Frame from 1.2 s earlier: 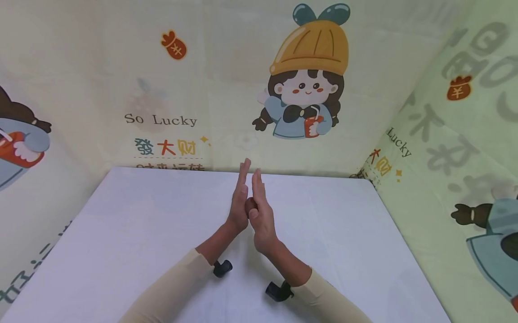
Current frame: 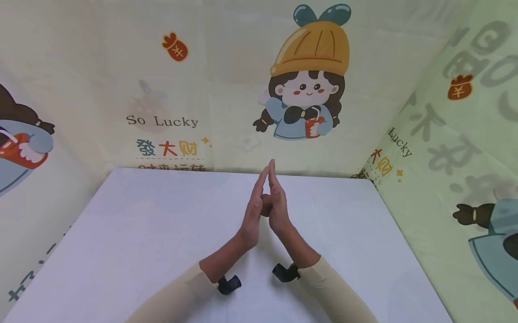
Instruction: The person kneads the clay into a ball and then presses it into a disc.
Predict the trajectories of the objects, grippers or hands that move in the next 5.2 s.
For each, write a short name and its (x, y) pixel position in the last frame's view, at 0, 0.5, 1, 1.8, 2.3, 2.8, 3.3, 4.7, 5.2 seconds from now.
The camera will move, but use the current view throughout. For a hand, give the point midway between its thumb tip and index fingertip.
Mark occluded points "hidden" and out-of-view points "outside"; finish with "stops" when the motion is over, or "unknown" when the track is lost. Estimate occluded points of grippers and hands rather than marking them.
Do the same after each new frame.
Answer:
brown clay ball: (266, 205) (258, 206) (249, 204) (258, 208) (263, 207) (260, 205) (255, 203) (263, 205) (259, 204)
left hand: (262, 184) (253, 174) (240, 162) (257, 180) (258, 186) (256, 181) (245, 168) (259, 180) (252, 175)
right hand: (273, 173) (264, 185) (257, 194) (265, 183) unknown

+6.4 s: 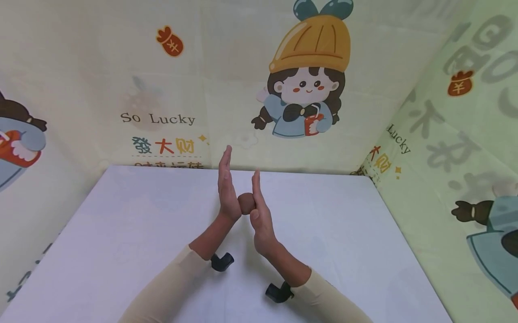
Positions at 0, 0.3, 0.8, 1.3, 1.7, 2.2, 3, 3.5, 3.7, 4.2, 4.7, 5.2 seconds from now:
brown clay ball: (246, 204) (245, 203) (252, 203) (259, 209) (265, 206) (257, 208) (249, 204) (250, 209) (252, 209) (259, 209) stops
left hand: (227, 160) (226, 159) (250, 174) (258, 185) (261, 186) (252, 179) (236, 161) (245, 170) (249, 175) (258, 184) (261, 190) (254, 182)
right hand: (254, 193) (253, 195) (253, 188) (268, 173) (274, 172) (265, 184) (257, 196) (257, 199) (256, 197) (259, 189) (270, 173) (267, 181)

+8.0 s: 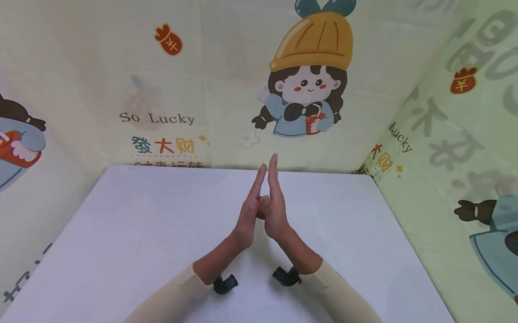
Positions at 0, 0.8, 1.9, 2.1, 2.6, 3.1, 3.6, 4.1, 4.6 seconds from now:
brown clay ball: (261, 209) (255, 212) (250, 211) (257, 212) (265, 213) (261, 214) (256, 215) (252, 212) (262, 214)
left hand: (257, 184) (246, 176) (250, 175) (258, 182) (262, 188) (256, 185) (246, 173) (241, 169) (262, 186)
right hand: (269, 175) (263, 193) (255, 199) (260, 195) (280, 183) (272, 187) (265, 196) (262, 204) (265, 199)

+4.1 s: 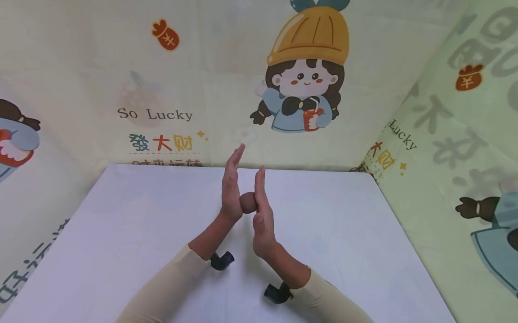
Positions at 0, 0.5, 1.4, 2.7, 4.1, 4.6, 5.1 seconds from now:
brown clay ball: (248, 203) (258, 205) (263, 205) (256, 206) (248, 204) (250, 202) (256, 207)
left hand: (237, 160) (259, 178) (261, 179) (254, 168) (234, 156) (249, 165) (257, 178)
right hand: (258, 193) (261, 188) (275, 171) (261, 188) (255, 191) (256, 184) (262, 182)

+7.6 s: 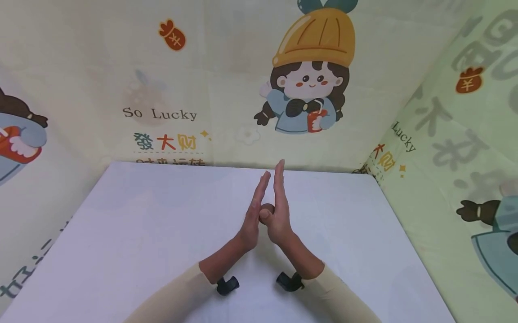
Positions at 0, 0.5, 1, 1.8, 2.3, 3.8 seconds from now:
brown clay ball: (267, 212) (271, 216) (278, 214) hidden hidden hidden
left hand: (262, 186) (262, 186) (258, 183) (253, 200) (258, 202) (247, 201)
right hand: (272, 188) (273, 186) (272, 191) (258, 211) (259, 216) (259, 218)

